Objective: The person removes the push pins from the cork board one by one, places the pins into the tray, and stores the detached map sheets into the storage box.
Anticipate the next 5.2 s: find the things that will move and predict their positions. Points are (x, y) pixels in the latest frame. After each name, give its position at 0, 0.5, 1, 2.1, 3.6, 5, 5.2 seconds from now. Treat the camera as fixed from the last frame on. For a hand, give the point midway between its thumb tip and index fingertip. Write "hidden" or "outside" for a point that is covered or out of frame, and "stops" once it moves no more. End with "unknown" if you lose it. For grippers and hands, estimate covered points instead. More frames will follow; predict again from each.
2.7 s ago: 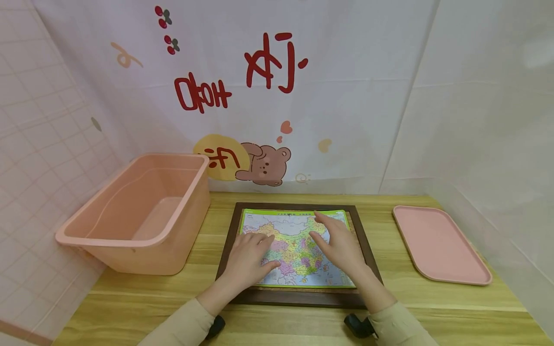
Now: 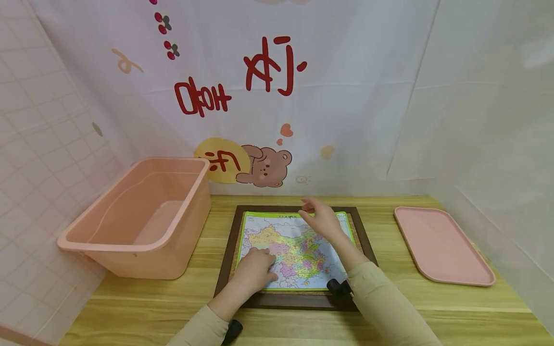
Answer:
right hand: (301, 207) (299, 208) (295, 208) (292, 216) stops

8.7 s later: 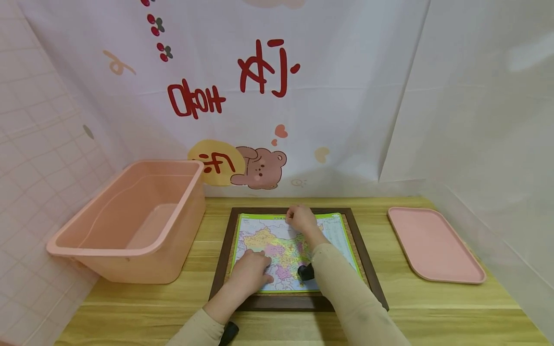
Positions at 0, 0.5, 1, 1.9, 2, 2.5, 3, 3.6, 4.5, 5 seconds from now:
right hand: (289, 221) (290, 220) (290, 220) (302, 222) (305, 222) (320, 223) (341, 223) (366, 220) (398, 233) (417, 238)

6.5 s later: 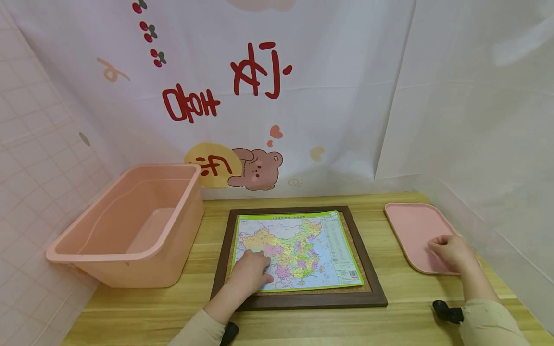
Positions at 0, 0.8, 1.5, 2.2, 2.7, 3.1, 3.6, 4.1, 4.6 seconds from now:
left hand: (271, 277) (271, 277) (270, 278) (270, 278) (270, 278) (270, 279) (266, 261) (256, 252) (247, 246)
right hand: (436, 245) (434, 250) (433, 245) (424, 237) (416, 233) (405, 230) (391, 229) (378, 231) (370, 236)

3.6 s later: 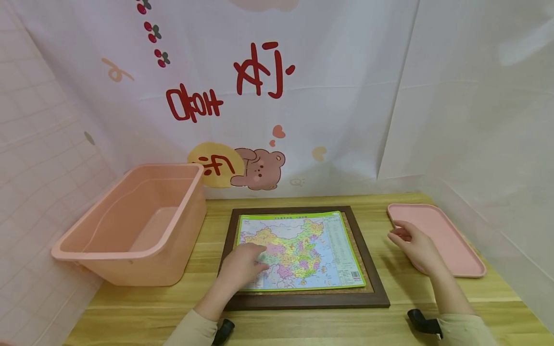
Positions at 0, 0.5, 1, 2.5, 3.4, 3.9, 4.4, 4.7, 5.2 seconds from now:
left hand: (267, 260) (258, 251) (249, 246) (245, 241) (243, 240) (238, 233) (238, 233) (240, 236) (243, 240)
right hand: (393, 229) (380, 232) (372, 237) (366, 250) stops

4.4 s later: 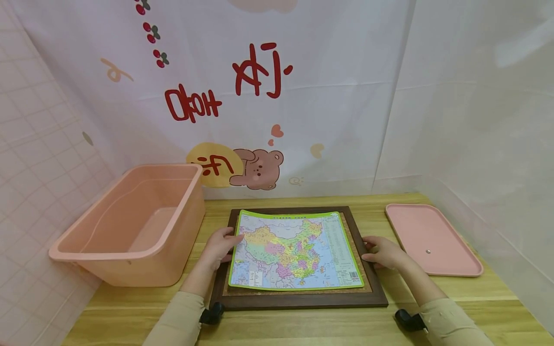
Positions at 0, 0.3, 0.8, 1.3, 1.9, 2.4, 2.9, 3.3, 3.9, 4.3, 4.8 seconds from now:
green-bordered map sheet of China: (292, 250) (292, 250) (292, 250) (291, 249) (291, 247) (290, 242) (290, 238) (289, 237) (290, 229) (287, 221) (287, 220)
left hand: (236, 233) (239, 236) (241, 240) (241, 240) (239, 239) (236, 237) (234, 234) (233, 232) (230, 227) (227, 220) (226, 219)

